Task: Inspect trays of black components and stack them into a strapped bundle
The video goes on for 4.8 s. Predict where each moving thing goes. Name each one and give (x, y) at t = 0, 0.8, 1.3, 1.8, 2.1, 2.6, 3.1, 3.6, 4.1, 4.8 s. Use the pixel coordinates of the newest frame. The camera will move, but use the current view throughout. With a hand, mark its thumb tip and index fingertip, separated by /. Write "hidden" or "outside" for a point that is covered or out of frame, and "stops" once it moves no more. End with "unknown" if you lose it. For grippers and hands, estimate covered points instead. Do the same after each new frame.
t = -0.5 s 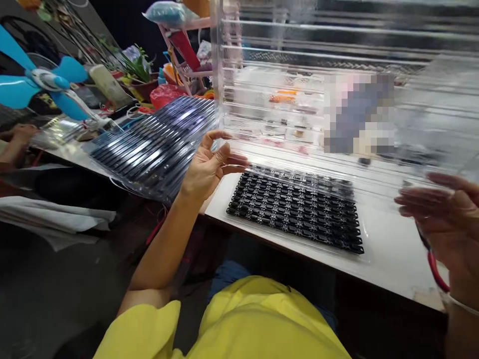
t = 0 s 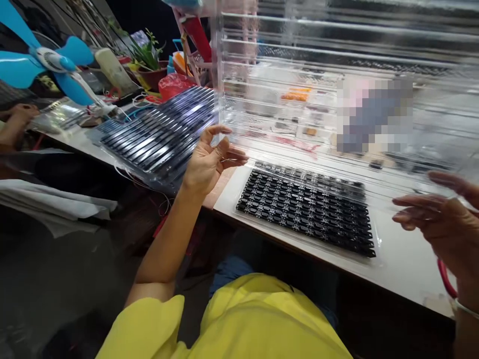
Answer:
clear ribbed plastic tray cover: (337, 100) (305, 194) (309, 198) (300, 199) (299, 200) (301, 238) hidden hidden hidden hidden
tray of black components: (305, 207) (305, 207) (305, 201) (296, 201) (295, 202) (297, 240) (307, 188) (301, 205) stops
left hand: (232, 136)/(230, 133) (239, 188)/(241, 194) (263, 181)/(259, 165) (280, 193)/(279, 171) (243, 192)/(248, 178) (231, 217)/(246, 206) (249, 150)/(246, 160) (274, 178)/(270, 165) (298, 199)/(291, 172) (299, 202)/(294, 174)
right hand: (442, 203)/(434, 175) (393, 244)/(379, 228) (369, 215)/(370, 192) (320, 200)/(328, 176) (363, 226)/(356, 206) (394, 278)/(387, 248) (400, 194)/(394, 213) (345, 203)/(343, 191) (309, 213)/(309, 186) (305, 203)/(307, 184)

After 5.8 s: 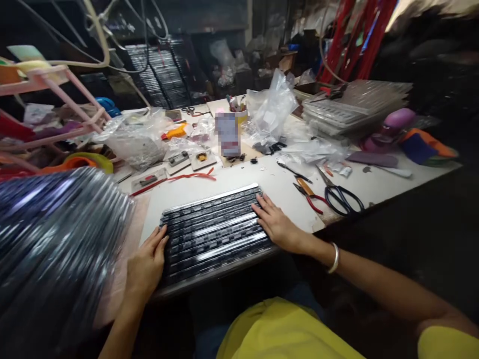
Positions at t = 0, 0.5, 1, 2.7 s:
tray of black components: (216, 233) (240, 224) (247, 223) (327, 269)
right hand: (257, 219)/(249, 205) (287, 230)/(283, 218) (368, 259)/(361, 261) (385, 263)/(369, 259)

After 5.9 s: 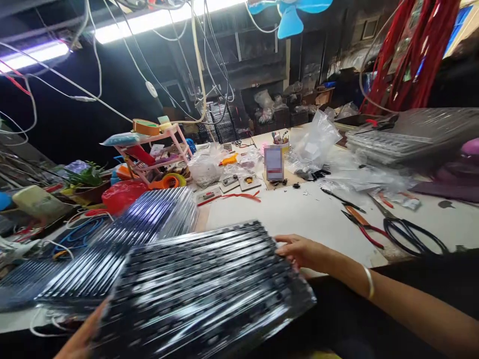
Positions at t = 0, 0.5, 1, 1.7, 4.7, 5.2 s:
tray of black components: (206, 284) (269, 228) (258, 234) (267, 233) (275, 216) (266, 230)
clear ribbed plastic tray cover: (206, 280) (269, 227) (258, 232) (166, 191) hidden (202, 195)
right hand: (277, 254)/(268, 246) (309, 232)/(312, 228) (309, 236)/(302, 222) (317, 231)/(311, 218) (324, 209)/(310, 209) (315, 216)/(301, 216)

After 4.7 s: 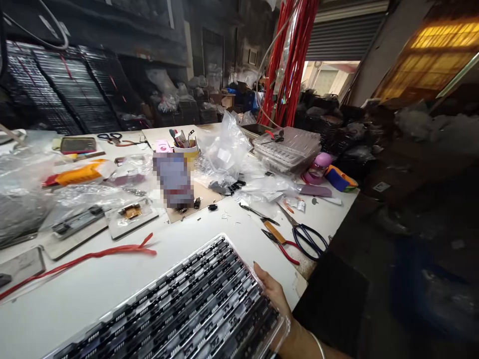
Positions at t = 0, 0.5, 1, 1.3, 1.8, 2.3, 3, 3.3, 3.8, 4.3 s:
tray of black components: (180, 314) outside outside outside outside outside (166, 349) (174, 341) (178, 339) (174, 341)
right hand: (255, 262)/(236, 261) (244, 274)/(226, 280) (248, 274)/(235, 285) (247, 275)/(241, 280) (259, 271)/(251, 274) (259, 279)/(253, 279) (254, 272)/(241, 267) (258, 271)/(243, 272) (255, 272)/(243, 271) (261, 280)/(250, 269)

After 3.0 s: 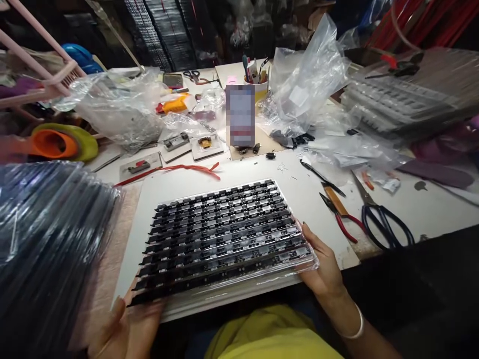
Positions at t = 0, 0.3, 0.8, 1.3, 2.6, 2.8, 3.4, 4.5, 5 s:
tray of black components: (221, 237) (225, 236) (228, 236) (226, 236) (215, 230) (215, 231) (213, 230) (222, 234) (219, 234)
left hand: (122, 290)/(125, 263) (143, 289)/(141, 257) (147, 292)/(142, 257) (126, 291)/(134, 266) (118, 292)/(122, 264) (114, 293)/(120, 266) (115, 291)/(121, 264) (121, 293)/(134, 284) (120, 294)/(136, 284)
right hand: (301, 222)/(288, 214) (305, 223)/(288, 218) (301, 224)/(288, 218) (304, 233)/(295, 219) (293, 230)/(281, 214) (294, 231)/(281, 215) (293, 237)/(280, 216) (301, 234)/(290, 221) (304, 235)/(291, 227)

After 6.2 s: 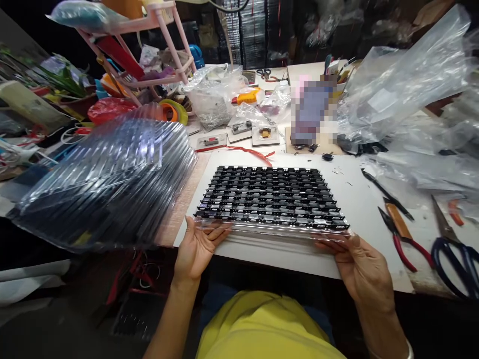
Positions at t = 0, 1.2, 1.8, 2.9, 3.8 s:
tray of black components: (269, 197) (272, 193) (278, 199) (252, 223) (259, 220)
left hand: (191, 217)/(210, 217) (186, 210)/(205, 210) (185, 209)/(203, 207) (209, 251)/(204, 230) (249, 186)/(251, 167)
right hand: (349, 235)/(334, 231) (365, 237)/(346, 233) (370, 236)/(348, 233) (325, 241)/(315, 233) (272, 319)/(252, 293)

